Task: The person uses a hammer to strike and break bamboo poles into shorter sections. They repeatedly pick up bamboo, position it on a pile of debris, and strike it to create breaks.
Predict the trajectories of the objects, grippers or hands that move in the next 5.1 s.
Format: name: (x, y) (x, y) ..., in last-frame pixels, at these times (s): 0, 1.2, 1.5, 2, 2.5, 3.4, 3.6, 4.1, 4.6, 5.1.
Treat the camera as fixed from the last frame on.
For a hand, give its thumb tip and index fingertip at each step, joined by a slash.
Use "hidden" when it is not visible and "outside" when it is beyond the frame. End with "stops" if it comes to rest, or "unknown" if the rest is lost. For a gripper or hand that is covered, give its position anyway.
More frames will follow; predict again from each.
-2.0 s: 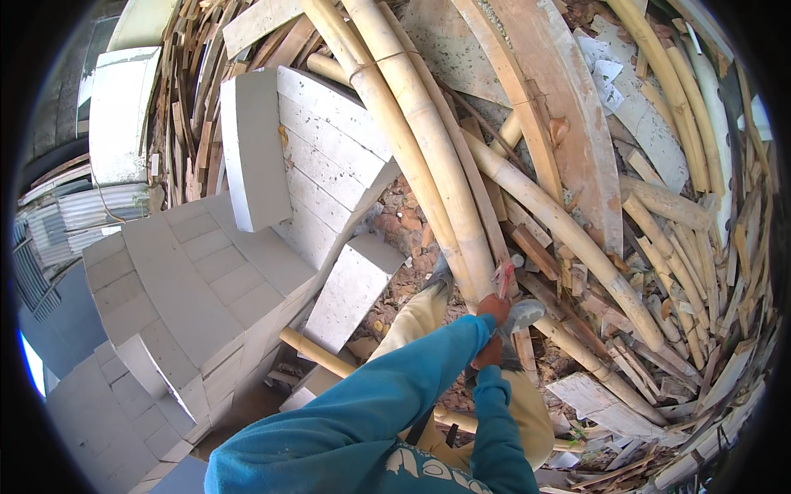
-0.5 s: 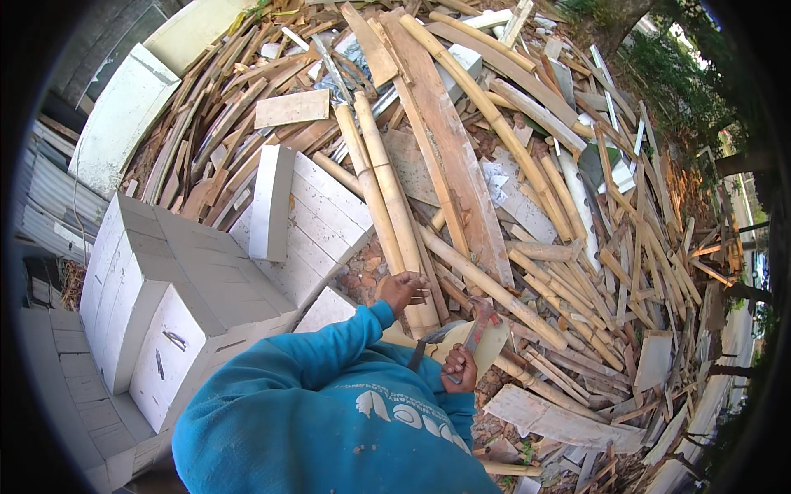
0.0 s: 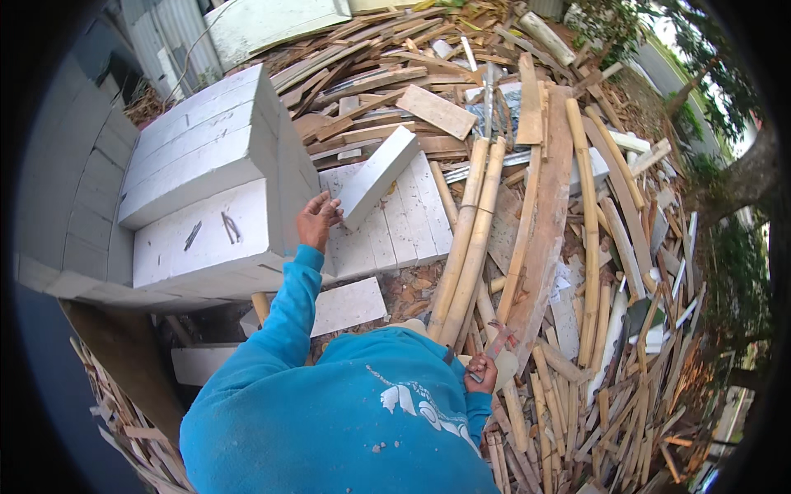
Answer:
red claw hammer: (497, 343) (518, 377) (463, 434) (359, 443) (371, 459) (393, 451) (398, 444) (381, 454) (384, 464) (434, 437)
left hand: (334, 202)/(330, 194) (392, 275)/(393, 272) (408, 247)/(409, 244) (481, 332)/(481, 327) (412, 394)/(412, 388) (396, 368)/(395, 362) (393, 372)/(391, 365) (403, 390)/(405, 383) (401, 404)/(407, 384) (401, 371)/(405, 362)
right hand: (486, 353)/(483, 352) (501, 385)/(496, 382) (455, 429)/(451, 427) (353, 439)/(351, 430) (358, 452)/(356, 446) (392, 446)/(392, 442) (397, 437)/(396, 434) (377, 449)/(378, 443) (377, 459)/(376, 452) (416, 435)/(411, 428)

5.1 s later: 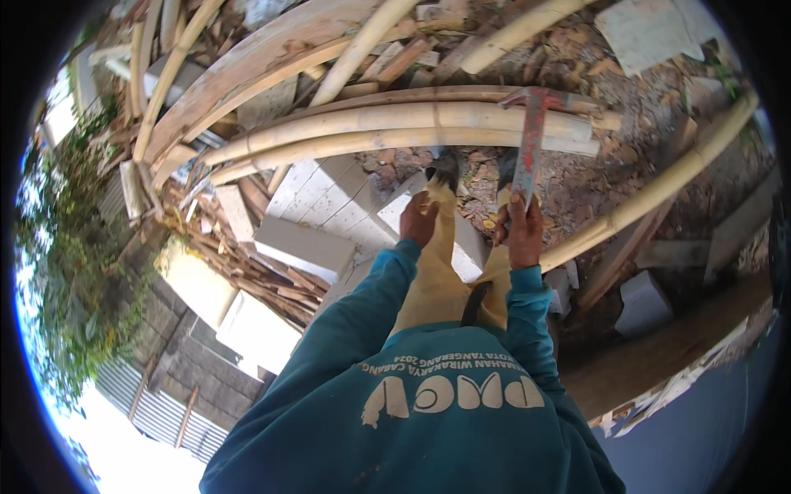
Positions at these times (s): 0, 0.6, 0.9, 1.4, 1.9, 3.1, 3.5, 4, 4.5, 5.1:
red claw hammer: (531, 142) (608, 213) (618, 201) (614, 169) (603, 176) (624, 172) (609, 168) (592, 162) (598, 168) (610, 173)
left hand: (436, 205)/(426, 195) (447, 178)/(436, 164) (493, 157)/(484, 132) (484, 153)/(474, 119) (478, 155)/(470, 121) (468, 154)/(462, 123) (465, 153)/(458, 123) (465, 156)/(454, 126) stops
right hand: (519, 197)/(512, 200) (595, 227)/(588, 230) (608, 221)/(618, 214) (615, 192)/(619, 175) (612, 199)/(610, 180) (621, 193)/(627, 180) (615, 195)/(618, 179) (597, 190)/(600, 174) (606, 198)/(608, 178) (615, 201)/(618, 185)

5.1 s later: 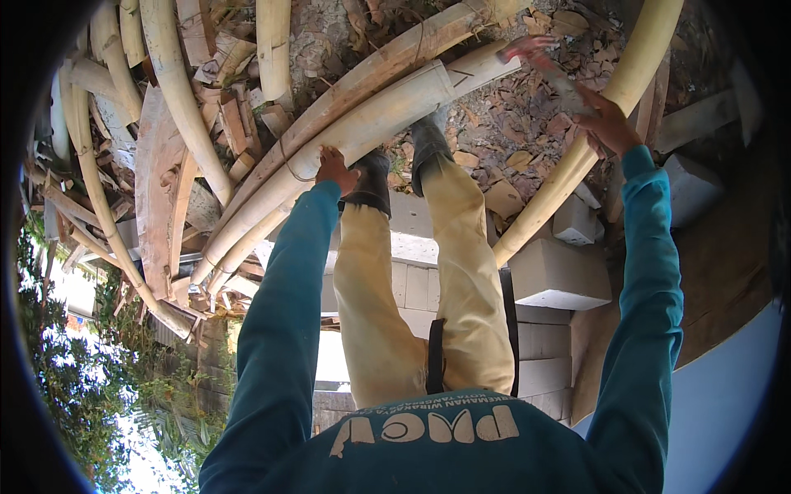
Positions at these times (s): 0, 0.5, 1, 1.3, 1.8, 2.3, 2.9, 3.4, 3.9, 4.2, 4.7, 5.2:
red claw hammer: (552, 74) (528, 112) (519, 81) (606, 55) (566, 63) (532, 117) (499, 137) (395, 183) (412, 172) (410, 173) (383, 167) (374, 155)
wire-tied bamboo pole bundle: (311, 151) (311, 151) (311, 151) (311, 151) (311, 151) (311, 151) (272, 216) (269, 214) (281, 192) (286, 184) (284, 178) (281, 172)
right hand: (579, 117)/(576, 84) (564, 150)/(552, 117) (555, 128)/(546, 95) (585, 96)/(601, 67) (562, 108)/(569, 77) (532, 158)/(542, 139) (491, 177)/(503, 167) (415, 217)/(422, 208) (429, 212)/(436, 196) (432, 209)/(438, 195) (406, 203)/(413, 194) (396, 199)/(398, 199)

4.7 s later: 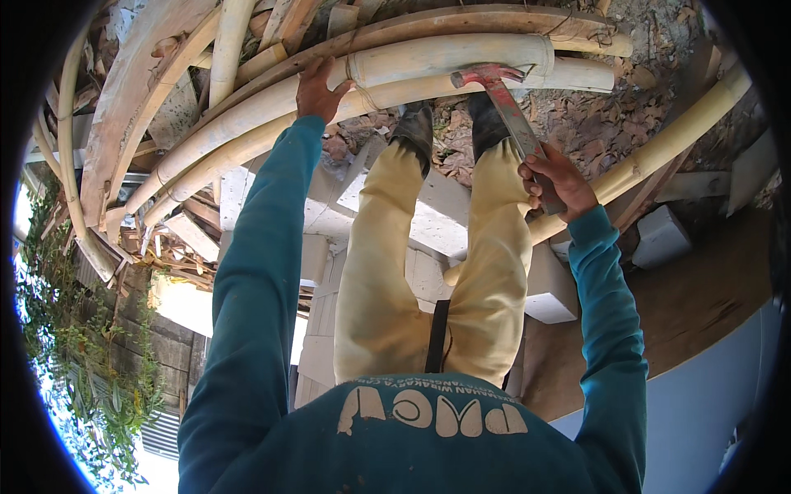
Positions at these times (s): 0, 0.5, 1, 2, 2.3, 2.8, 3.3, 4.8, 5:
red claw hammer: (508, 110) (500, 94) (489, 95) (508, 83) (494, 86) (490, 77) (502, 85) (439, 100) (438, 144)
long rusty nail: (529, 70) (529, 70) (529, 70) (529, 70) (529, 70) (531, 67) (518, 66) (496, 81) (488, 77)
left hand: (352, 85)/(331, 59) (537, 115)/(529, 127) (512, 125)/(508, 135) (534, 108)/(516, 112) (519, 116)/(506, 121) (532, 112)/(512, 122) (527, 103)/(516, 119) (453, 125)/(421, 127) (461, 76)/(426, 69)
right hand: (528, 155)/(523, 151) (523, 146)/(516, 148) (496, 149)/(497, 149) (549, 140)/(545, 149) (508, 135)/(506, 147) (494, 125)/(496, 142) (525, 126)/(518, 136) (404, 152)/(398, 156) (416, 188)/(420, 196)

